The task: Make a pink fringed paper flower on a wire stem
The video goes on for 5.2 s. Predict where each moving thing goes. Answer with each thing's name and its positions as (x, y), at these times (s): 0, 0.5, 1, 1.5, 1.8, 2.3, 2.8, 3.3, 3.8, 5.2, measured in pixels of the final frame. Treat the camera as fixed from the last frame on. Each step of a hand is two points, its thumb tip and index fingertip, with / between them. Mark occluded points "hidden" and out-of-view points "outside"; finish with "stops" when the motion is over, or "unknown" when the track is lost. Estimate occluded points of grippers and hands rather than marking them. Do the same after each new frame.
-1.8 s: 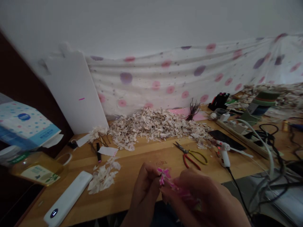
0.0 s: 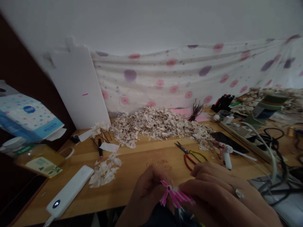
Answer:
pink fringed paper flower on wire stem: (171, 194) (174, 194) (174, 190) (175, 193) (175, 189) (173, 165) (169, 163) (164, 173) (162, 181) (158, 178)
left hand: (167, 184)/(164, 187) (167, 190)/(167, 193) (169, 190)/(165, 193) (168, 194)/(165, 200) (167, 194)/(164, 199) (160, 179)/(165, 187) (158, 169)/(164, 177) (157, 170)/(159, 181) (160, 177)/(160, 186) (163, 184)/(165, 187)
right hand: (181, 193)/(179, 191) (187, 194)/(187, 193) (180, 197)/(187, 192) (177, 207)/(184, 197) (171, 197)/(182, 192) (171, 164)/(176, 170) (165, 165)/(170, 157) (172, 174)/(173, 179) (175, 183)/(176, 186) (172, 187)/(170, 193)

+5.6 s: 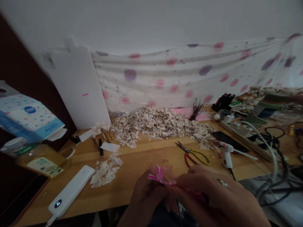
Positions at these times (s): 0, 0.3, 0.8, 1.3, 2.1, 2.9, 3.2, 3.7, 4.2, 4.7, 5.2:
pink fringed paper flower on wire stem: (160, 178) (167, 170) (169, 171) (173, 177) (167, 165) (167, 165) (165, 163) (164, 159) (164, 160) (162, 162) (165, 165)
left hand: (164, 185)/(171, 187) (165, 184)/(167, 190) (167, 187)/(175, 194) (171, 188)/(177, 194) (163, 173)/(167, 177) (167, 174)/(169, 183) (166, 173)/(166, 182) (161, 172)/(164, 181) (163, 171)/(167, 180) (164, 171)/(168, 178) (167, 171)/(167, 180)
right hand: (172, 188)/(174, 191) (170, 168)/(173, 175) (171, 170)/(175, 176) (169, 183)/(171, 177) (168, 163)/(166, 166) (170, 159)/(170, 162) (174, 158)/(167, 155) (161, 164)/(165, 167) (172, 165)/(169, 170) (172, 172)/(162, 174) (177, 170)/(168, 173)

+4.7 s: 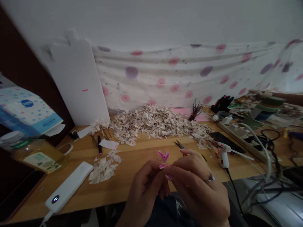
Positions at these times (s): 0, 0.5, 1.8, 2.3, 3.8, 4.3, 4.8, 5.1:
pink fringed paper flower on wire stem: (164, 160) (166, 162) (172, 165) (162, 161) (160, 153) (149, 144) (138, 136) (141, 142)
left hand: (165, 168)/(169, 175) (169, 168)/(168, 177) (161, 179)/(168, 192) (154, 165)/(160, 178) (149, 154)/(154, 163) (141, 149)/(145, 157) (140, 143)/(142, 148) (165, 151)/(151, 155)
right hand: (174, 169)/(165, 171) (179, 168)/(171, 170) (175, 165)/(181, 150) (189, 156)/(197, 165) (258, 147)/(253, 151) unknown

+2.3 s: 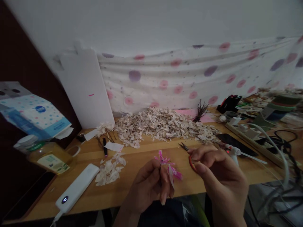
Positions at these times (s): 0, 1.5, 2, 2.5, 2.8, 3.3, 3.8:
pink fringed paper flower on wire stem: (165, 164) (164, 156) (152, 147) (142, 139) (144, 145) (132, 158) (126, 155)
left hand: (158, 168)/(164, 182) (152, 157)/(157, 166) (144, 152)/(149, 160) (143, 146)/(146, 150) (169, 153)/(154, 158) (165, 156)/(147, 165) (155, 156)/(139, 162)
right hand: (193, 159)/(202, 169) (266, 150)/(262, 155) unknown

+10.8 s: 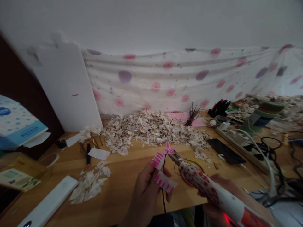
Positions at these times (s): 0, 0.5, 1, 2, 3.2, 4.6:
pink fringed paper flower on wire stem: (163, 162) (162, 161) (157, 160) (165, 157) (181, 164) (184, 166)
white and red hot glue gun: hidden hidden (219, 190) (218, 163) stops
left hand: (164, 168)/(166, 178) (165, 168)/(165, 177) (158, 166)/(161, 171) (154, 159)/(162, 158) (168, 168)/(171, 172) (169, 175)/(173, 183)

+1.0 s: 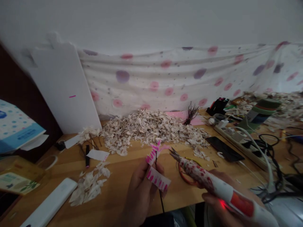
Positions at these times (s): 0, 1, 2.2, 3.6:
pink fringed paper flower on wire stem: (155, 160) (164, 156) (179, 164) (182, 165)
white and red hot glue gun: (218, 188) (217, 161) stops
left hand: (156, 166)/(159, 171) (153, 159)/(160, 158) (166, 168)/(169, 172) (167, 174)/(171, 183)
right hand: (201, 184)/(201, 178) (209, 174)/(209, 165) (181, 166)/(184, 169) (178, 169)/(182, 164)

